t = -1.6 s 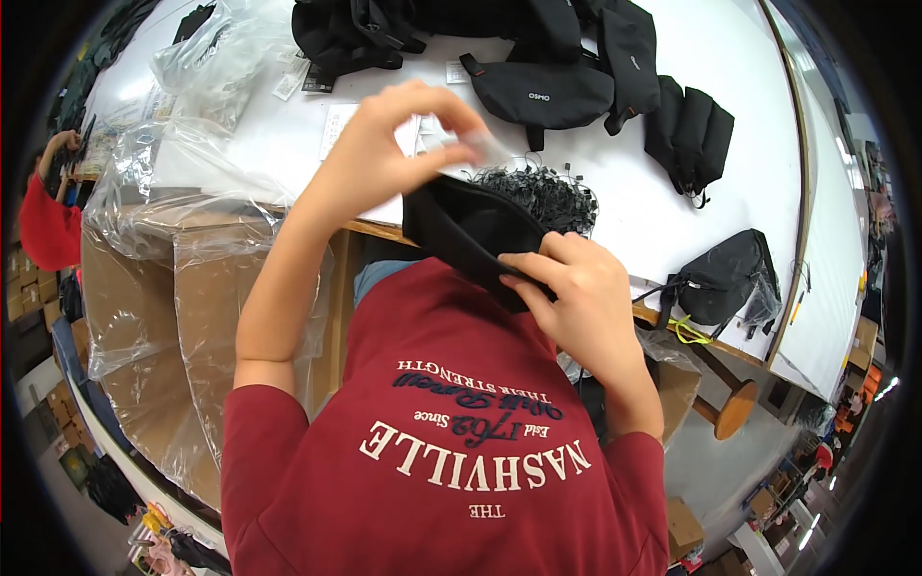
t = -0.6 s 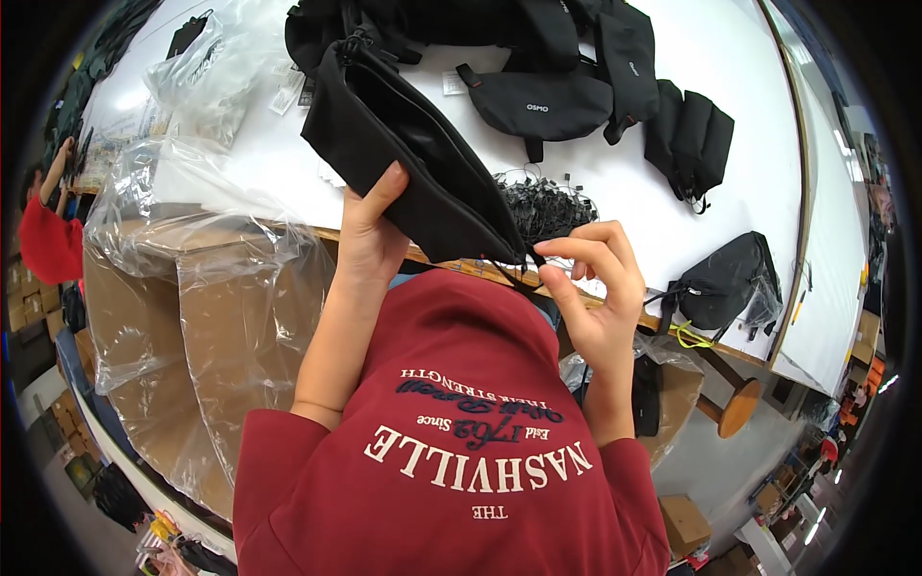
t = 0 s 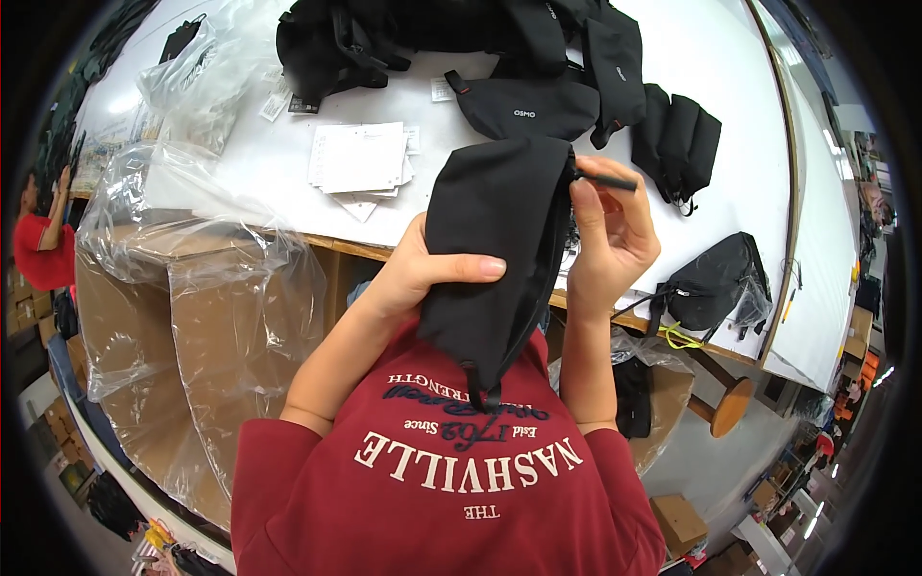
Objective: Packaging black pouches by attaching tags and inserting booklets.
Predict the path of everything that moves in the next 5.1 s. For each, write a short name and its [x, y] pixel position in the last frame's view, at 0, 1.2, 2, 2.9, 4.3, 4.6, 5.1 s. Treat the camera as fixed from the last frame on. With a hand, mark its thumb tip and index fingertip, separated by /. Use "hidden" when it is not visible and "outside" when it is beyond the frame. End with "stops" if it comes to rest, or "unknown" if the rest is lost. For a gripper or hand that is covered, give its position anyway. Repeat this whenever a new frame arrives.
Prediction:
black zippered pouch: [493, 252] [455, 276] [415, 197] [426, 209] [491, 269] [464, 304] [453, 375]
left hand: [498, 263]/[507, 212] [501, 180]/[513, 180] [406, 74]/[430, 67] [430, 83]/[455, 79] [427, 254]/[430, 221] [406, 284]/[408, 270] [405, 362]/[395, 329]
right hand: [565, 180]/[580, 159] [527, 207]/[535, 200] [461, 304]/[466, 301] [460, 283]/[466, 281] [542, 281]/[566, 240] [546, 315]/[557, 304] [530, 384]/[535, 352]

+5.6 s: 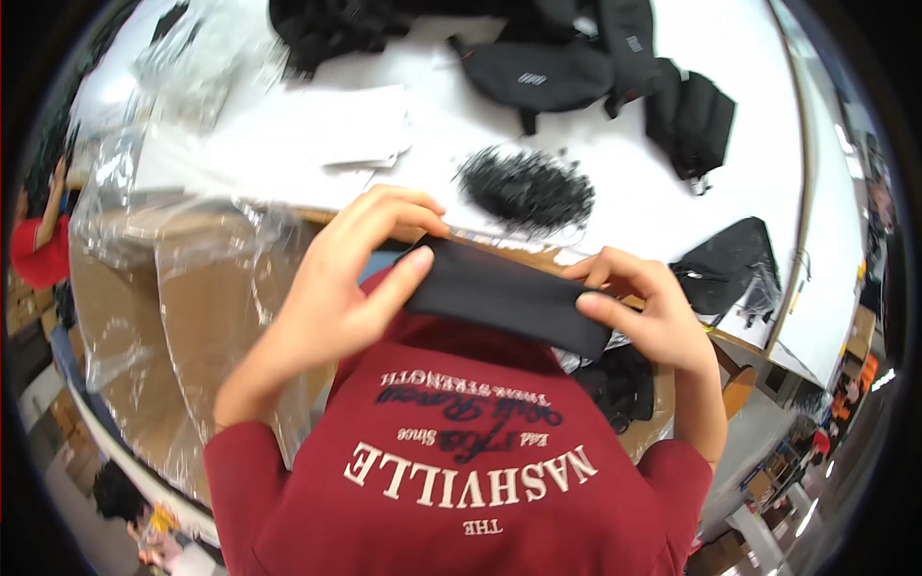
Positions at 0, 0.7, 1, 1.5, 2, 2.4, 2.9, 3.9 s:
black zippered pouch: [507, 297] [741, 138] stops
booklet tag with dark cover: [357, 125] [357, 125] [357, 125] [357, 125] [352, 125] [361, 131] [455, 177] [465, 182]
thin black tag string: hidden hidden hidden hidden hidden [528, 147] [498, 154] [511, 158]
left hand: [432, 282]/[443, 256] outside unknown
right hand: [591, 302]/[602, 296] [729, 149]/[726, 157] [727, 158]/[724, 162] [626, 174]/[631, 169] [455, 161]/[460, 155] [532, 148]/[543, 149] [490, 182]/[512, 144] [507, 183]/[525, 149]

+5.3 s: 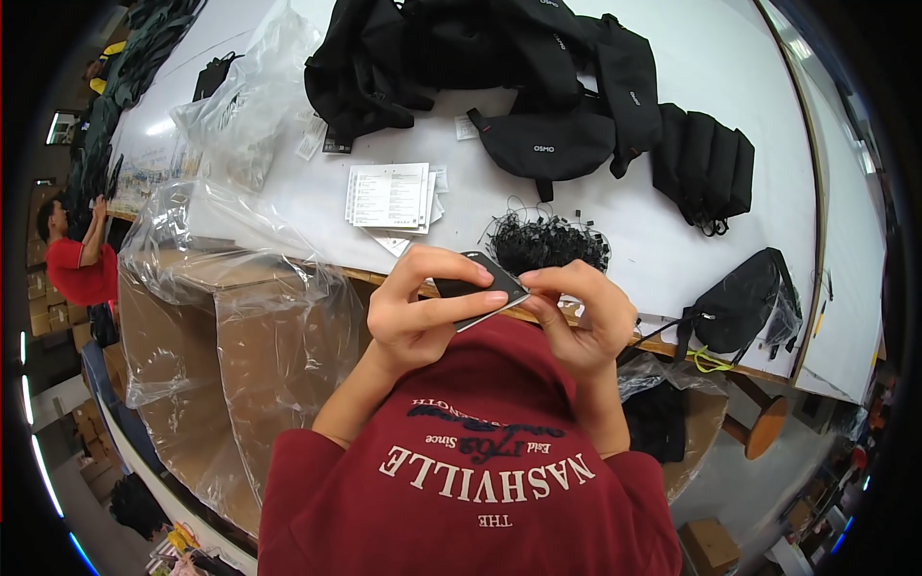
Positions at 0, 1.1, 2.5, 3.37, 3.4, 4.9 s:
black zippered pouch: [546, 145] [546, 145] [546, 145] [555, 164] [555, 169] [516, 238]
booklet tag with dark cover: [483, 289] [481, 284] [490, 320] [520, 278] [515, 279] [543, 302]
thin black tag string: [523, 285] [517, 283] [512, 294] [533, 304] [530, 303] [542, 297]
left hand: [470, 305]/[499, 292] [463, 301]/[496, 280] [504, 294]/[498, 292] [476, 150]/[473, 137] [483, 174]/[476, 160] [509, 305]/[508, 297]
right hand: [517, 290]/[531, 282] [515, 281]/[525, 276] [512, 299]/[520, 297] [535, 289]/[534, 292] [528, 288]/[528, 291] [576, 303]/[581, 285]

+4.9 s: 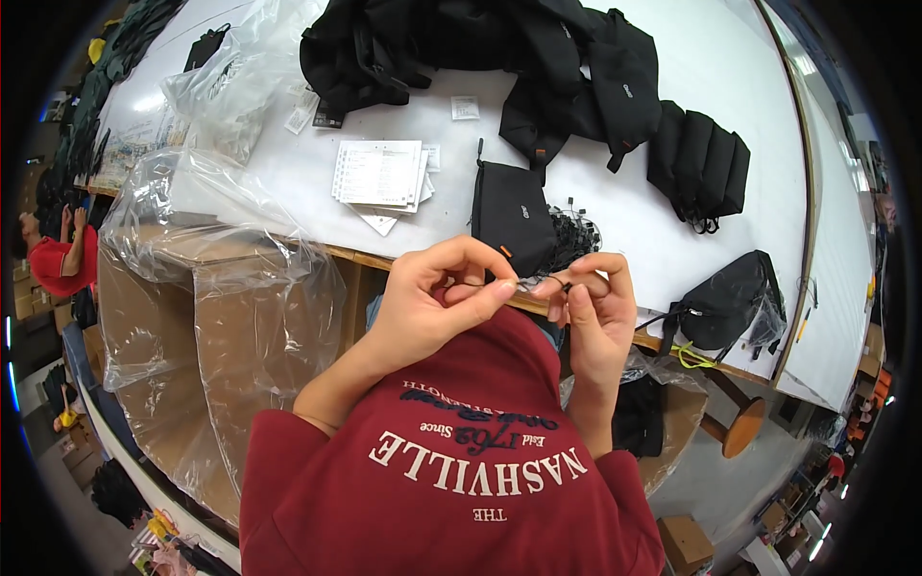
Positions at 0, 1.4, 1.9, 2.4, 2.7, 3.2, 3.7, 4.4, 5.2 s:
black zippered pouch: [513, 219] [502, 222] [518, 216] [518, 244] [511, 247] [497, 260] [447, 230] [478, 322] [496, 308]
booklet tag with dark cover: [536, 287] hidden hidden hidden hidden hidden [618, 344] [582, 169] hidden
thin black tag string: [536, 281] hidden hidden hidden hidden hidden [595, 272] [564, 230] hidden
left hand: [502, 288]/[502, 279] [521, 363]/[516, 352] [527, 371]/[526, 359] [484, 264]/[506, 248] [477, 269]/[497, 252] [464, 273]/[481, 262] [419, 251]/[410, 236] [460, 344]/[448, 322] [481, 324]/[486, 304]
right hand: [570, 288]/[576, 271] [481, 251]/[513, 246] [511, 256]/[531, 246] [559, 270]/[568, 272] [538, 278]/[548, 276] [582, 237]/[579, 211] [618, 313]/[593, 261] [590, 181]/[565, 197] [514, 315]/[525, 307]

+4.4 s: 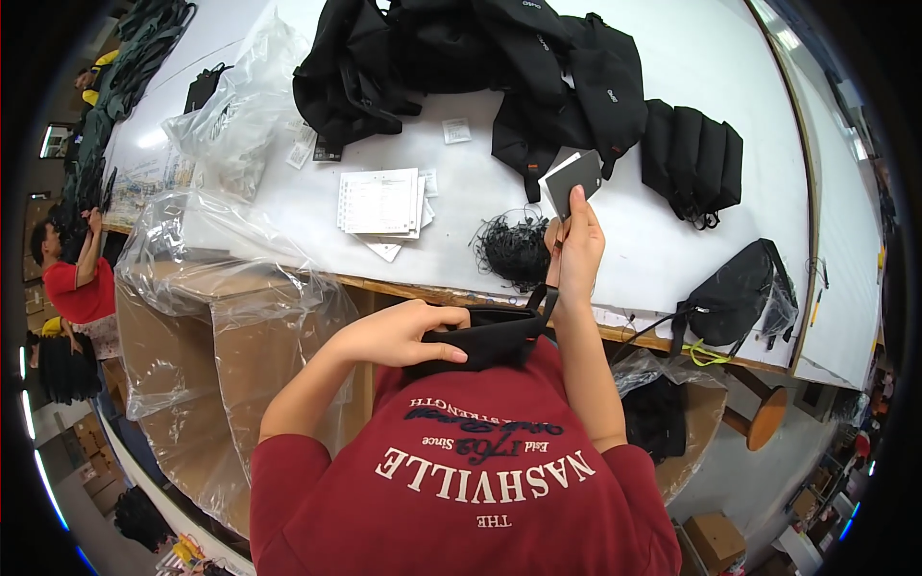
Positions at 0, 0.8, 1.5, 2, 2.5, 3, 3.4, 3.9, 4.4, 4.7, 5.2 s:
black zippered pouch: [478, 340] [497, 322] [497, 272] [471, 210] [462, 203] [450, 204] [497, 261] [491, 301] [454, 242] [443, 225] [486, 223]
small white sachet: [455, 131] [455, 131] [480, 120] hidden hidden hidden hidden hidden hidden hidden hidden
left hand: [466, 361]/[455, 341] [485, 341]/[488, 321] [474, 130]/[468, 117] [427, 219]/[443, 180] [450, 202]/[459, 182] [436, 201]/[447, 182] [495, 255]/[503, 229] [478, 254]/[514, 216] [444, 130]/[459, 141] [427, 110]/[444, 122] [388, 155]/[422, 142]
right hand: [581, 191]/[558, 210] [517, 329]/[528, 321] [541, 312]/[538, 294] [527, 275]/[528, 251] [527, 261]/[534, 251] [551, 291]/[535, 244] [569, 196]/[579, 182] [537, 261]/[542, 249] [501, 322]/[478, 310] [498, 338]/[476, 328] [540, 271]/[548, 212]

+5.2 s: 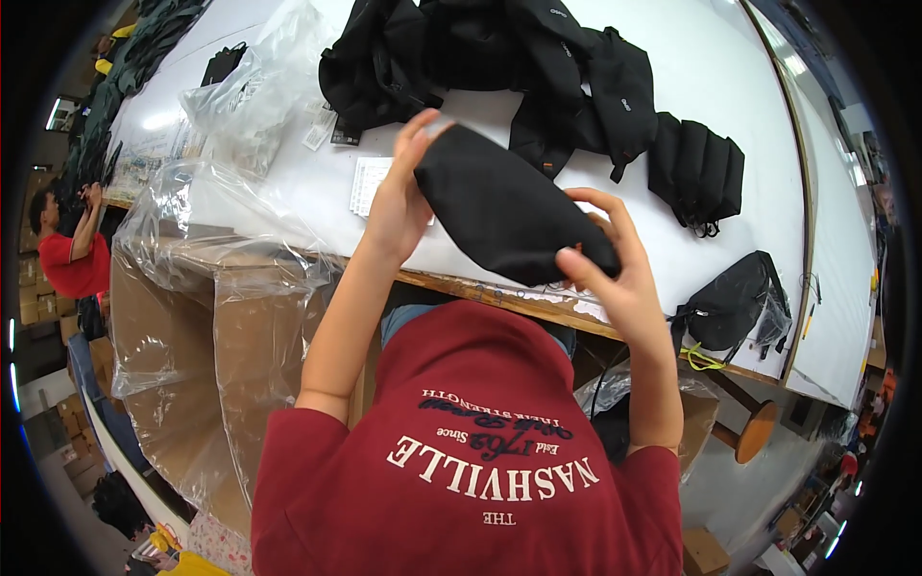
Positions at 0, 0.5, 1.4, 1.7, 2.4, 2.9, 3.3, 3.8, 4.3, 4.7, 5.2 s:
black zippered pouch: [510, 207] [497, 251] [495, 327] [495, 347] [494, 321] [492, 317] [490, 336] [492, 327] [776, 185] [738, 193] [750, 179]
left hand: [419, 135]/[450, 128] [459, 243]/[449, 204] [436, 332]/[437, 318] [451, 332]/[443, 321] [442, 279]/[454, 272] [431, 300]/[437, 294] [434, 334]/[433, 322] [423, 296]/[419, 304] [373, 195]/[342, 163] [387, 196]/[347, 165] [380, 189]/[356, 171]
right hand: [560, 255]/[569, 201] [586, 264]/[593, 211] [550, 369]/[551, 351] [560, 378]/[562, 352] [546, 306]/[548, 300] [553, 321]/[555, 312] [560, 345]/[562, 340] [559, 325]/[564, 322] [785, 217]/[782, 221] [738, 212]/[737, 220] [721, 188]/[735, 194]

